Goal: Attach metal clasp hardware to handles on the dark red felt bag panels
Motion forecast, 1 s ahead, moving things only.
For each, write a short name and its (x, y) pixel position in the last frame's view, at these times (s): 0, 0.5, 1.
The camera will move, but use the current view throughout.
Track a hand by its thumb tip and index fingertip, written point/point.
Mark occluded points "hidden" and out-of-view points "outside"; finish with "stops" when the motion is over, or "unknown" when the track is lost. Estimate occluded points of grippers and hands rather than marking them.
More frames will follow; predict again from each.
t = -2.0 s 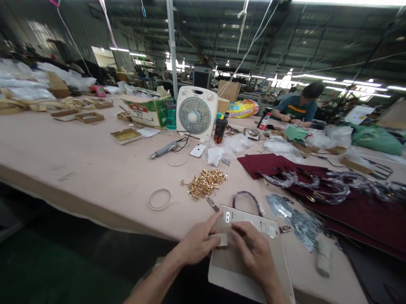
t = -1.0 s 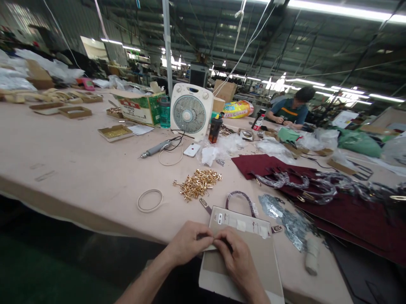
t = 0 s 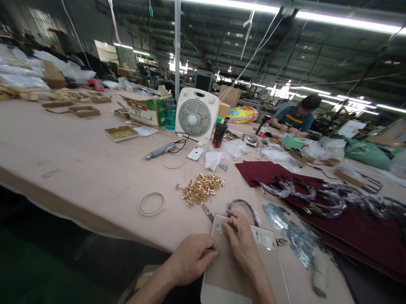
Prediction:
right hand: (227, 224)/(224, 228) (226, 223)/(224, 228) (222, 223)/(225, 213)

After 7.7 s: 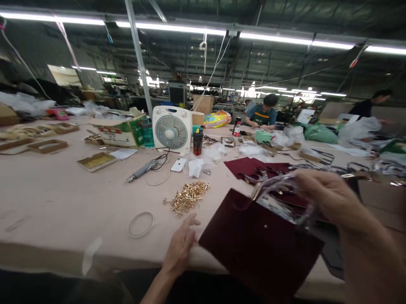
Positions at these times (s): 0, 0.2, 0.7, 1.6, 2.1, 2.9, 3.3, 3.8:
dark red felt bag panel with handle: (260, 247) (238, 266) (217, 245) (215, 238) (212, 248) stops
gold metal clasp: hidden hidden hidden hidden (176, 215) (198, 214) (205, 215) (203, 219)
left hand: (191, 229)/(195, 215) (201, 244)/(203, 226) (201, 243)/(201, 229) (196, 242)/(200, 243) (196, 245)/(199, 243) (195, 229)/(196, 221) (206, 222)/(208, 212) (203, 223)/(203, 209)
right hand: (295, 180)/(298, 194) (238, 189)/(249, 202) (220, 193)/(219, 195) (189, 206)/(188, 206) (179, 218)/(176, 215) (201, 212)/(200, 216) (207, 216)/(207, 220) (206, 223)/(203, 222)

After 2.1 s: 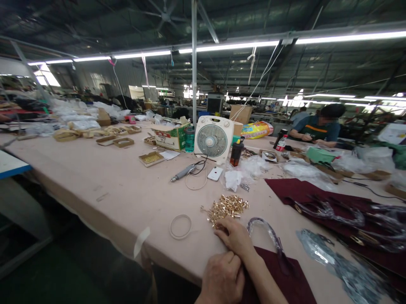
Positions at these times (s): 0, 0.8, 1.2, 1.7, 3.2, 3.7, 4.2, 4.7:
gold metal clasp: (214, 226) (243, 235) (250, 239) (248, 242) (248, 245) (250, 249) (253, 250) (254, 246)
left hand: (238, 271)/(241, 270) (239, 253)/(239, 242) (253, 248)/(253, 237) (250, 248)/(247, 230) (248, 245)/(248, 241) (251, 252)/(252, 245) (253, 256)/(256, 250) (250, 254)/(257, 256)
right hand: (217, 231)/(215, 226) (247, 234)/(245, 238) (254, 242)/(252, 246) (253, 250)/(248, 246) (254, 250)/(252, 252) (258, 248)/(254, 252) (261, 247)/(256, 248) (260, 246)/(250, 244)

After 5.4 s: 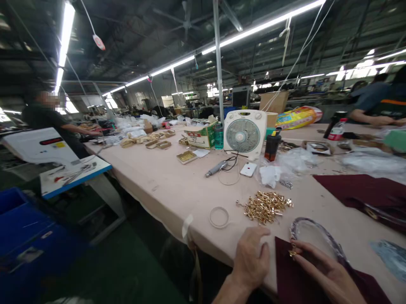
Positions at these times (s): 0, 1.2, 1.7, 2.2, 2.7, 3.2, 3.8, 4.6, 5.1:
gold metal clasp: (292, 252) (311, 266) (310, 271) (308, 272) hidden hidden (334, 268) (307, 250) (298, 246)
thin white tape roll: (219, 217) (268, 240) (264, 241) (255, 234) (247, 228) (240, 223) (230, 213) (219, 202) (219, 202)
left hand: (264, 246)/(272, 233) (281, 258)/(291, 256) (276, 256)/(292, 251) (281, 259)/(282, 267) (279, 258)/(284, 266) (255, 236)/(263, 236) (234, 207)/(232, 191) (312, 259)/(309, 243) (307, 254)/(307, 246)
right hand: (296, 260)/(292, 245) (289, 259)/(287, 254) (289, 260)/(286, 263) (288, 263)/(285, 266) (291, 266)/(283, 263) (307, 253)/(301, 251) (340, 250)/(315, 239) (327, 258)/(304, 237) (326, 248)/(313, 236)

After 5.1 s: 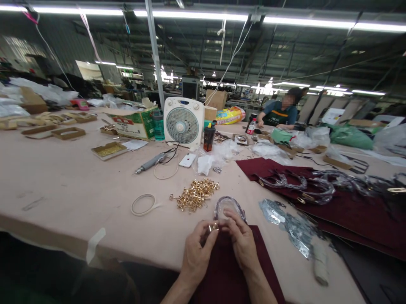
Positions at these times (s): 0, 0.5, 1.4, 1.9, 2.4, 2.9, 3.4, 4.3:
gold metal clasp: (213, 227) (217, 230) (215, 229) (215, 228) (214, 226) (214, 227) (215, 228) (220, 233)
left hand: (218, 232)/(219, 225) (219, 235)/(223, 230) (217, 235)/(221, 226) (214, 233)/(218, 221) (213, 231)/(216, 217) (212, 231)/(217, 220) (216, 233)/(219, 222) (223, 242)/(222, 224)
right hand: (231, 222)/(225, 213) (226, 225)/(223, 224) (223, 227)/(219, 224) (220, 230)/(216, 224) (221, 230)/(217, 224) (219, 230)/(213, 222) (221, 227)/(216, 225) (224, 225)/(222, 236)

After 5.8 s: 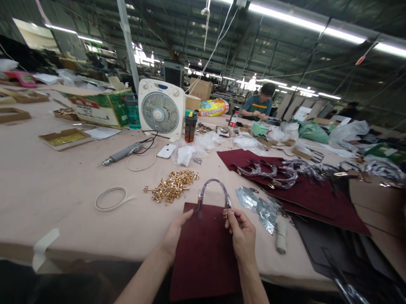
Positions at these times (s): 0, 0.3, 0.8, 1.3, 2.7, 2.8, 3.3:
gold metal clasp: (226, 214) (222, 217) (218, 217) (218, 216) (220, 222) (221, 222) (228, 214)
right hand: (229, 212)/(226, 213) (226, 214)/(223, 214) (222, 218)/(218, 216) (222, 222)/(217, 217) (221, 231)/(218, 230) (223, 230)/(222, 230) (227, 218)/(228, 210)

